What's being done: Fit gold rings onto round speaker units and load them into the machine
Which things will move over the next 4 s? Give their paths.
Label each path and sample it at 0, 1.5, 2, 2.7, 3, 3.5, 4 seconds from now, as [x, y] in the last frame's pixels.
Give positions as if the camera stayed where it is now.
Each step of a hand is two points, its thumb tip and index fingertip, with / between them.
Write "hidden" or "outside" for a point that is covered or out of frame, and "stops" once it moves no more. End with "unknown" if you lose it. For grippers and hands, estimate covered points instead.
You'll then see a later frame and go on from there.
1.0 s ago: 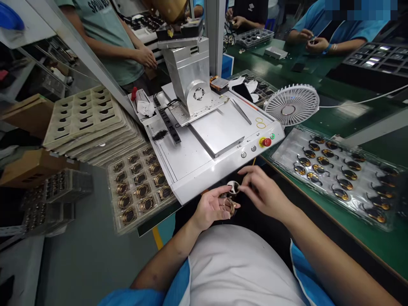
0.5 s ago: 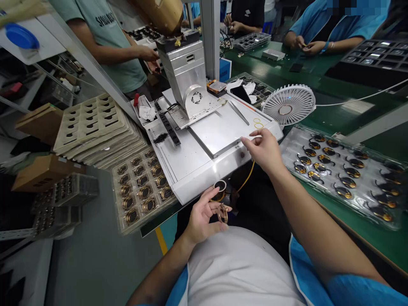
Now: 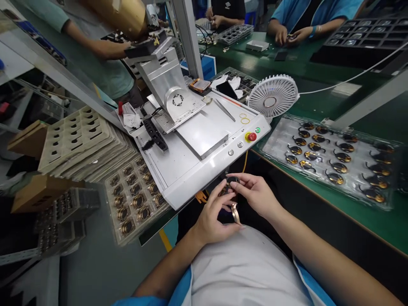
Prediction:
gold ring: [235, 214] [222, 206] [223, 208] [221, 207] [207, 197] [211, 198] [212, 196]
round black speaker unit: [231, 181] [222, 205] [223, 207] [221, 206] [207, 197] [211, 198] [212, 196]
left hand: [244, 227]/[234, 191] [228, 223]/[218, 196] [227, 224]/[217, 196] [225, 220]/[216, 197] [208, 205]/[204, 188] [221, 209]/[204, 184] [222, 205]/[207, 183]
right hand: [228, 183]/[225, 179] [220, 209]/[232, 201] [221, 210]/[230, 198] [214, 208]/[228, 209] [210, 176]/[221, 176] [217, 148]/[230, 155] [213, 198]/[222, 200]

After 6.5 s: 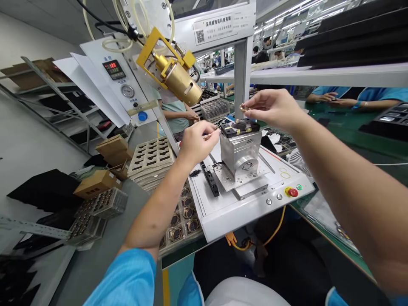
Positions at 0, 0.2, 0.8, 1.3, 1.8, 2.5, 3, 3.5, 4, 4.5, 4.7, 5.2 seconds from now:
gold ring: [245, 109] [263, 115] [313, 188] [311, 196] [295, 205] [293, 209] [277, 254] [269, 256] [269, 260] [264, 266] [263, 267] [251, 250]
gold ring: [214, 132] [243, 125] [235, 126] [236, 125] [235, 124] [231, 123] hidden hidden hidden hidden hidden hidden
round black speaker unit: [347, 231] [347, 231] [347, 231] [347, 231] [347, 231] [347, 231] [347, 231] [349, 229] [297, 252] [268, 232] [267, 231] [257, 229]
left hand: [217, 131]/[213, 138] [249, 123]/[237, 127] [244, 124]/[240, 131] [247, 124]/[241, 131] [257, 151]/[246, 127] [262, 253]/[262, 251] [274, 263]/[271, 242] [276, 268]/[268, 246] [269, 268]/[270, 248] [265, 286]/[264, 234] [262, 288]/[261, 231] [252, 265]/[253, 229]
right hand: [241, 118]/[245, 111] [262, 124]/[267, 116] [313, 189]/[312, 186] [310, 196]/[309, 193] [293, 205]/[294, 190] [289, 209]/[296, 187] [271, 278]/[273, 238] [343, 228]/[349, 228] [299, 252]/[299, 261] [272, 231]/[267, 221] [270, 232]/[265, 228] [266, 221]/[272, 226]

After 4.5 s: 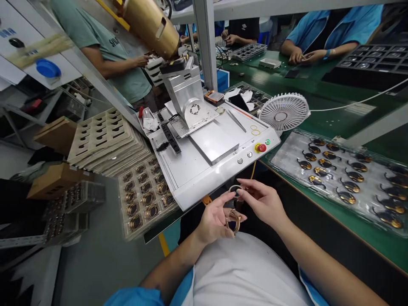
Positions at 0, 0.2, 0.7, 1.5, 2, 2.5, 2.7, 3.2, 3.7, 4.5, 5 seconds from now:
gold ring: [233, 222] [232, 223] [222, 211] [238, 214] [237, 219] [222, 206] [224, 207] [226, 209] [225, 209] [217, 200] [223, 198]
round black speaker unit: [236, 191] [235, 190] [225, 190] [230, 183] [235, 189] [236, 197] [228, 204] [227, 208] [226, 207] [217, 200] [222, 198]
left hand: [232, 239]/[234, 193] [230, 241]/[232, 191] [222, 223]/[225, 190] [247, 233]/[236, 191] [245, 240]/[238, 199] [226, 219]/[221, 195] [228, 221]/[222, 194] [232, 225]/[221, 197] [231, 223]/[220, 197] [226, 211]/[219, 192] [231, 211]/[216, 184]
right hand: [240, 189]/[236, 181] [239, 190]/[234, 187] [235, 181]/[241, 184] [229, 187]/[228, 186] [232, 193]/[234, 191] [231, 198]/[238, 200] [225, 207]/[235, 205] [226, 210]/[233, 201] [219, 210]/[232, 202] [231, 145]/[242, 151] [222, 195]/[234, 198]

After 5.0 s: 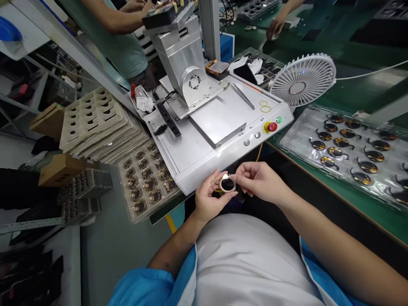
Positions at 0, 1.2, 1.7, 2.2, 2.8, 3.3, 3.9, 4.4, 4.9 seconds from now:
gold ring: [227, 183] [208, 189] [160, 180] hidden hidden hidden hidden hidden hidden
gold ring: hidden [195, 14] [195, 14] [195, 14] [194, 9] [310, 36] [282, 132] [266, 146] [250, 189]
gold ring: hidden hidden hidden [138, 167] [106, 5] outside outside outside outside
round black speaker unit: [227, 183] [208, 189] [160, 180] hidden hidden hidden hidden hidden hidden
left hand: [236, 195]/[219, 168] [211, 197]/[206, 195] [167, 182]/[164, 183] [146, 171]/[145, 180] [135, 6]/[135, 38] outside/[195, 25] [225, 19]/[207, 15] [226, 185]/[229, 181] [249, 198]/[248, 181]

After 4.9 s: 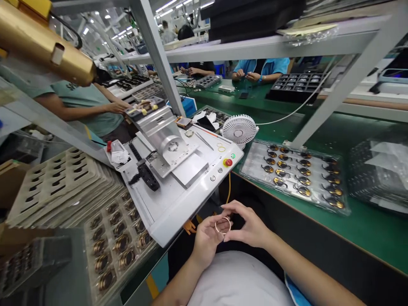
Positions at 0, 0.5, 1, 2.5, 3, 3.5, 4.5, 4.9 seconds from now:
gold ring: [222, 225] [215, 224] [218, 232] [204, 243] [220, 241] [217, 241] [207, 233] [207, 235]
round black speaker unit: [268, 169] [268, 169] [267, 167] [203, 211] [208, 204] [214, 213] [207, 233] [206, 235]
left hand: [222, 236]/[222, 217] [213, 230]/[213, 213] [220, 238]/[216, 221] [204, 258]/[202, 213] [234, 258]/[213, 213] [228, 259]/[215, 222] [214, 251]/[204, 220] [214, 252]/[201, 223]
right hand: [223, 246]/[221, 211] [228, 212]/[227, 196] [269, 173]/[266, 171] [204, 162]/[212, 160] [204, 212]/[205, 204] [208, 221]/[211, 215] [203, 236]/[216, 226] [204, 236]/[212, 224]

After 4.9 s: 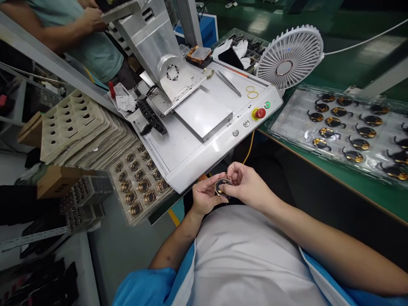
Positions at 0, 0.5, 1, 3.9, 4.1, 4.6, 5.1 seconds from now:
gold ring: [222, 188] [222, 186] [220, 178] hidden hidden hidden hidden
gold ring: hidden hidden hidden outside outside hidden [272, 118]
gold ring: hidden hidden hidden [141, 188] [104, 157] outside outside
round black speaker unit: [222, 188] [222, 186] [220, 178] hidden hidden hidden hidden
left hand: [229, 202]/[217, 177] [227, 199]/[216, 175] [227, 191]/[216, 169] [145, 187]/[141, 197] [114, 156]/[115, 168] outside [175, 38]/[161, 1]
right hand: [221, 188]/[230, 178] [214, 188]/[229, 179] [214, 180]/[227, 180] [204, 22]/[199, 4] [161, 1]/outside unknown

